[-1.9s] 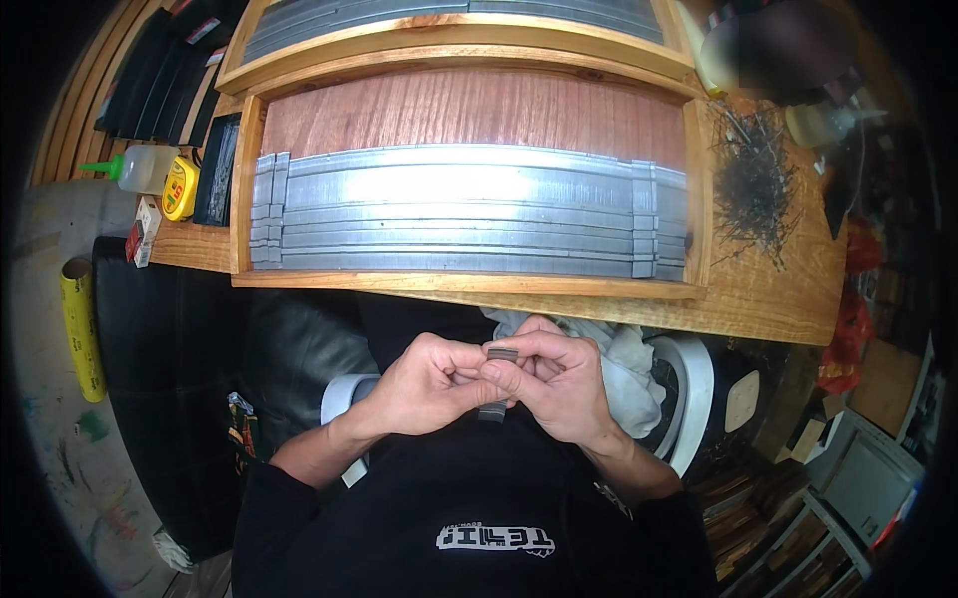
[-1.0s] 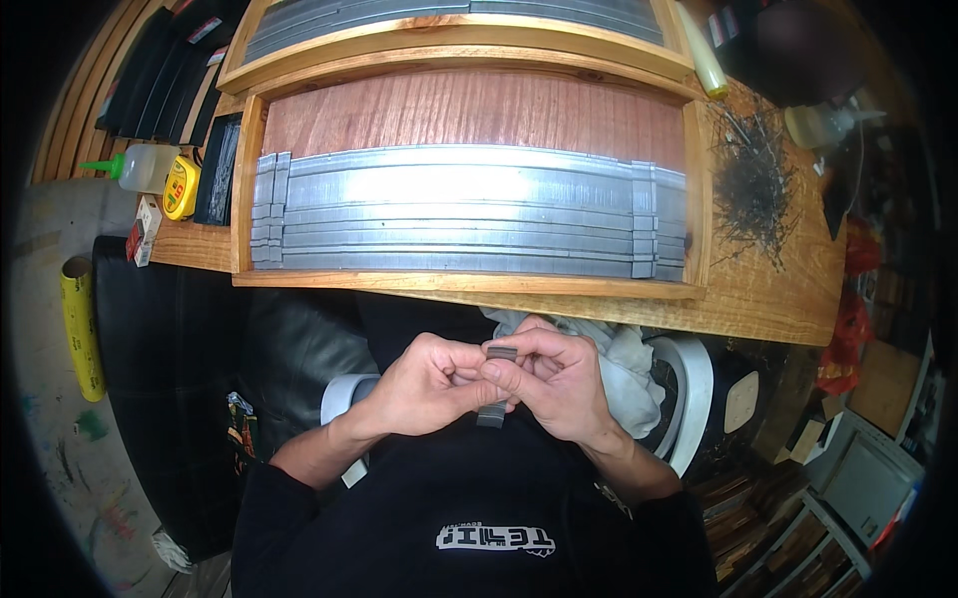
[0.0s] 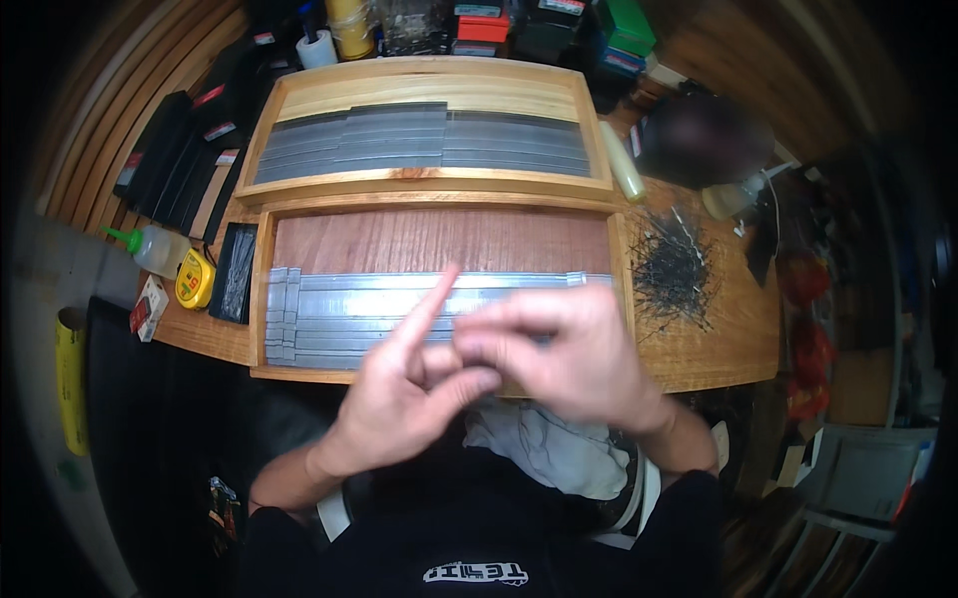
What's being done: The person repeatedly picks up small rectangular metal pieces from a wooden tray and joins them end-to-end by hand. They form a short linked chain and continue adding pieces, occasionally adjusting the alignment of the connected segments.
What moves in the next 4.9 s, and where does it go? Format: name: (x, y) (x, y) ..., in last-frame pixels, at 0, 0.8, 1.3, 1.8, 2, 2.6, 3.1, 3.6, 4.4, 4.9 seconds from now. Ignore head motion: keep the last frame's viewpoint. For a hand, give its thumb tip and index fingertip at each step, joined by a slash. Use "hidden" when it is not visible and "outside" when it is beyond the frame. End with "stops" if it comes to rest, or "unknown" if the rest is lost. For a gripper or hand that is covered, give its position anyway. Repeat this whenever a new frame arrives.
short stack of grey metal strips: (283, 315) (283, 315) (283, 315) (283, 315) (283, 315) (283, 315) (286, 321) (274, 330) (402, 435) (511, 446)
left hand: (489, 385)/(453, 270) (467, 246)/(477, 178) (481, 231)/(484, 174) (460, 200)/(448, 130) (438, 162)/(420, 105) outside (324, 389)/(289, 352) (267, 328)/(237, 287) (406, 424)/(418, 407) (517, 448)/(522, 446)
right hand: (476, 337)/(464, 318) (449, 98)/(449, 96) (462, 95)/(467, 89) (467, 116)/(466, 130) (460, 117)/(456, 130) (342, 264)/(331, 258) (296, 268)/(303, 263) (272, 278)/(291, 275) (456, 482)/(435, 474) (497, 496)/(494, 482)

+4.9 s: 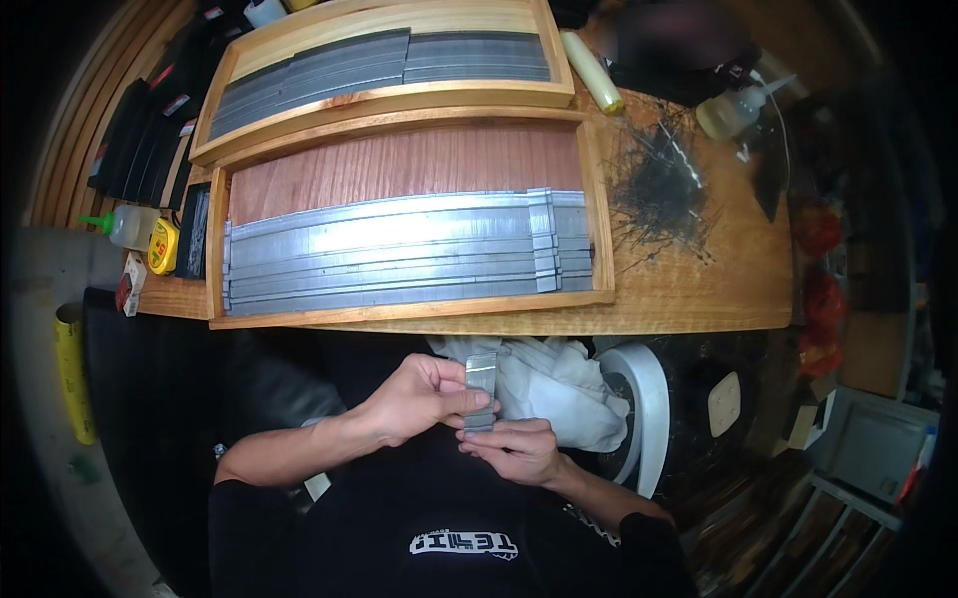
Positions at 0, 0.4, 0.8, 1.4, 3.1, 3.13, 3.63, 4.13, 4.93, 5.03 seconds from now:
short stack of grey metal strips: (481, 392) (477, 375) (472, 385) (470, 384) (495, 423) (496, 421) (482, 387) (461, 367) (450, 386) (446, 384)
left hand: (486, 394)/(494, 391) (486, 372)/(492, 365) (485, 377)/(491, 372) (477, 364)/(495, 337) (509, 410)/(510, 407) (510, 411)/(511, 408) (494, 394)/(496, 390) (468, 345)/(493, 328) (465, 382)/(477, 377) (460, 396)/(468, 386)
right hand: (470, 448)/(465, 433) (469, 430)/(467, 417) (515, 401)/(517, 376) (469, 379)/(465, 352) (492, 387)/(499, 378) (494, 386)/(502, 377) (535, 371)/(553, 336) (466, 363)/(463, 343) (457, 365)/(450, 359) (453, 381)/(448, 365)

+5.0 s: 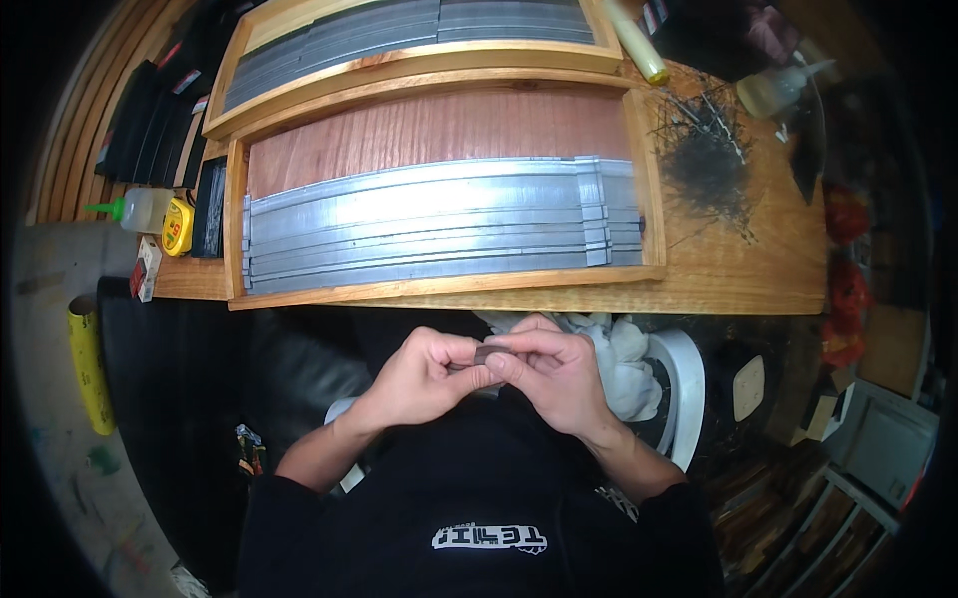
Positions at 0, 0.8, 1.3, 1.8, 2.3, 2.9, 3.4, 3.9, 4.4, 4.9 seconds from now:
short stack of grey metal strips: (489, 363) (492, 377) (484, 397) (484, 378) (479, 386) hidden hidden hidden (476, 379) (474, 381)
left hand: (500, 375)/(508, 364) (496, 393)/(503, 374) (498, 396)/(512, 383) (497, 395)/(499, 386) (491, 395)/(501, 380) (492, 396)/(501, 385) (484, 386)/(496, 369) stops
right hand: (494, 358)/(488, 342) (489, 389)/(492, 377) (499, 384)/(482, 359) (487, 384)/(483, 367) (481, 397)/(477, 377) (477, 399)/(476, 385) (471, 391)/(469, 378) (470, 390)/(464, 374) (479, 389)/(476, 373) (485, 387)/(485, 372)

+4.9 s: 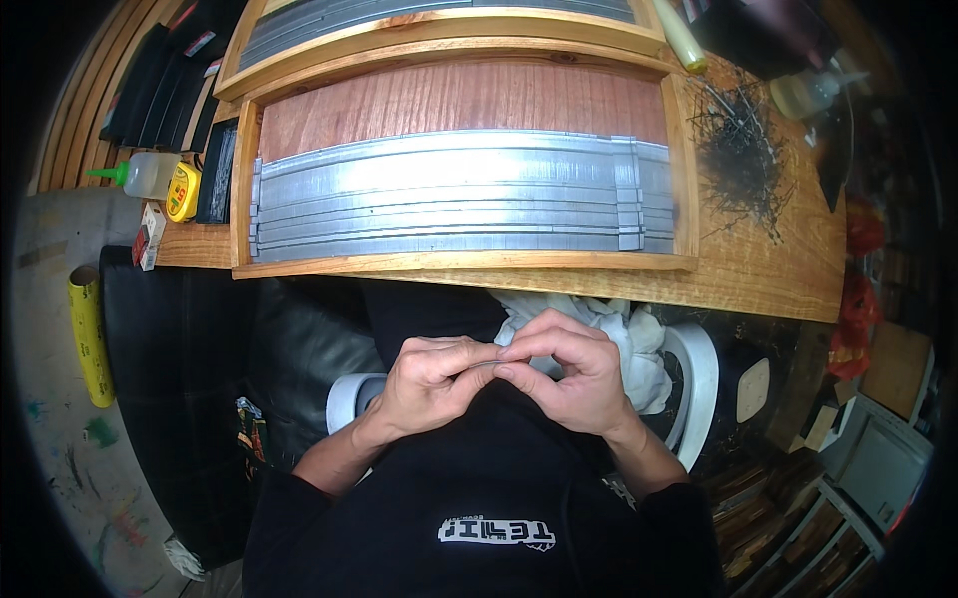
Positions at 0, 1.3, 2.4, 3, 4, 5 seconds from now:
short stack of grey metal strips: (489, 363) (489, 363) (492, 351) (510, 347) (542, 434) (528, 339)
left hand: (501, 372)/(507, 351) (500, 368)/(509, 351) (503, 356)/(513, 340) (515, 325)/(541, 306) (520, 399)/(536, 294) (538, 340)/(546, 331)

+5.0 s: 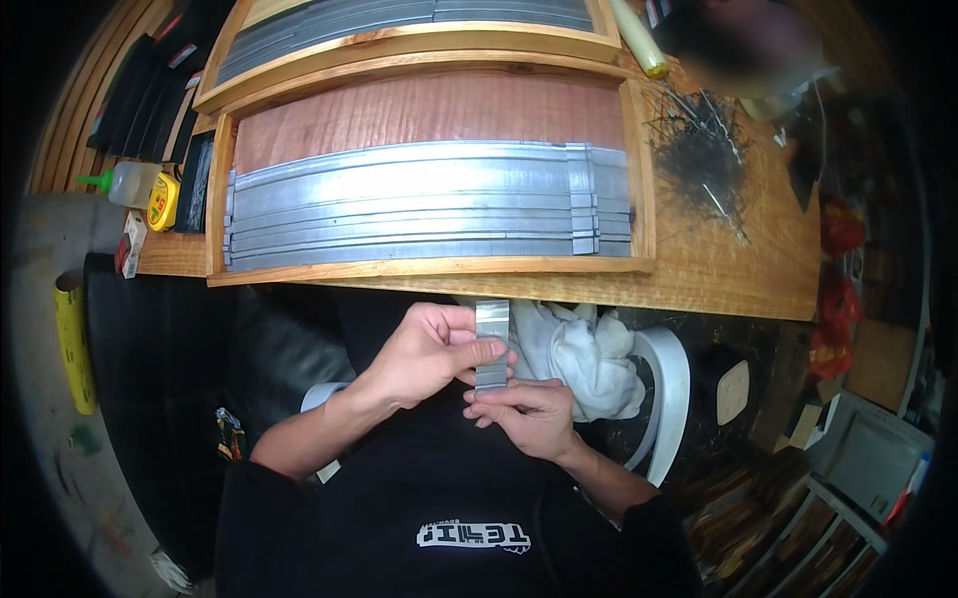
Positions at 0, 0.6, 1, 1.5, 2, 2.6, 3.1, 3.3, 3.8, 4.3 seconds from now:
short stack of grey metal strips: (491, 345) (477, 364) (478, 371) (475, 375) (474, 385) (473, 389) (474, 387) (479, 390) (477, 386) (484, 388)
left hand: (500, 346)/(508, 337) (492, 360)/(503, 355) (493, 368)/(509, 358) (490, 371)/(506, 358) (488, 381)/(502, 338) (488, 386)/(504, 343) (490, 386)/(506, 347) (495, 390)/(509, 354) (492, 385)/(507, 349) (499, 387)/(511, 369)
right hand: (479, 405)/(470, 393) (515, 349)/(512, 343) (502, 349)/(499, 348) (498, 346)/(494, 347) (522, 342)/(523, 340) (520, 352)/(519, 345) (528, 351)/(531, 342) (527, 355)/(531, 346) (541, 353)/(546, 345) (513, 348)/(518, 344)

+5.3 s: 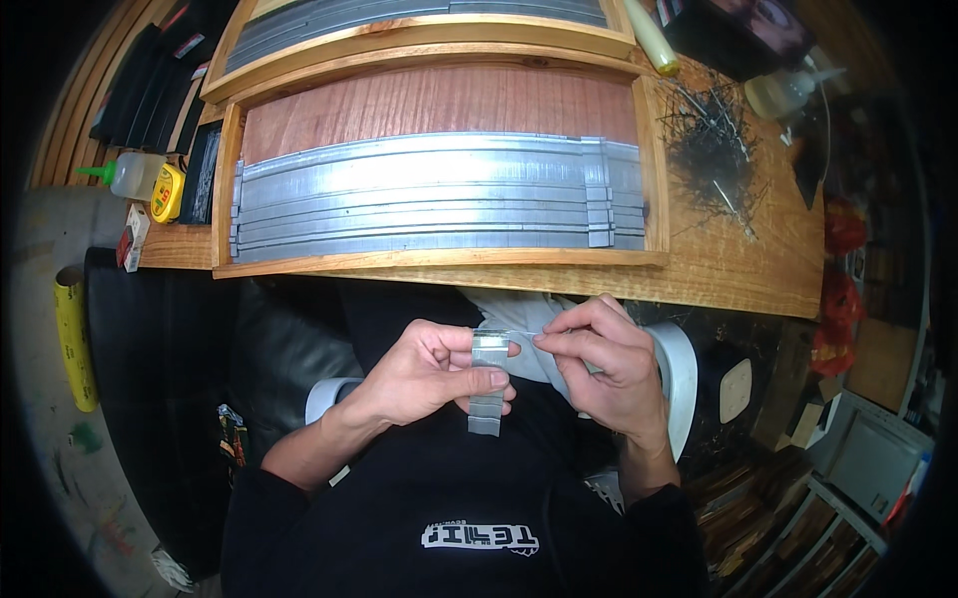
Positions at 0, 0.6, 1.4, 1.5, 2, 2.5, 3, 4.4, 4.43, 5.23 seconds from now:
short stack of grey metal strips: (488, 383) (493, 385) (491, 377) (490, 376) (464, 331) (445, 324) (482, 348) (506, 308) (510, 309) (489, 342)
left hand: (501, 377)/(520, 349) (505, 380)/(523, 354) (507, 375)/(522, 356) (506, 374)/(519, 355) (476, 331)/(478, 307) (445, 314)/(447, 292) (491, 339)/(501, 325) (520, 308)/(536, 284) (520, 309)/(537, 286) (503, 331)/(514, 334)
right hand: (559, 349)/(541, 338) (550, 355)/(528, 336) (541, 356)/(520, 343) (543, 356)/(521, 344) (514, 341)/(517, 324) (503, 361)/(497, 336) (502, 416)/(494, 392) (496, 326)/(501, 298) (496, 326)/(501, 298) (492, 307)/(490, 325)

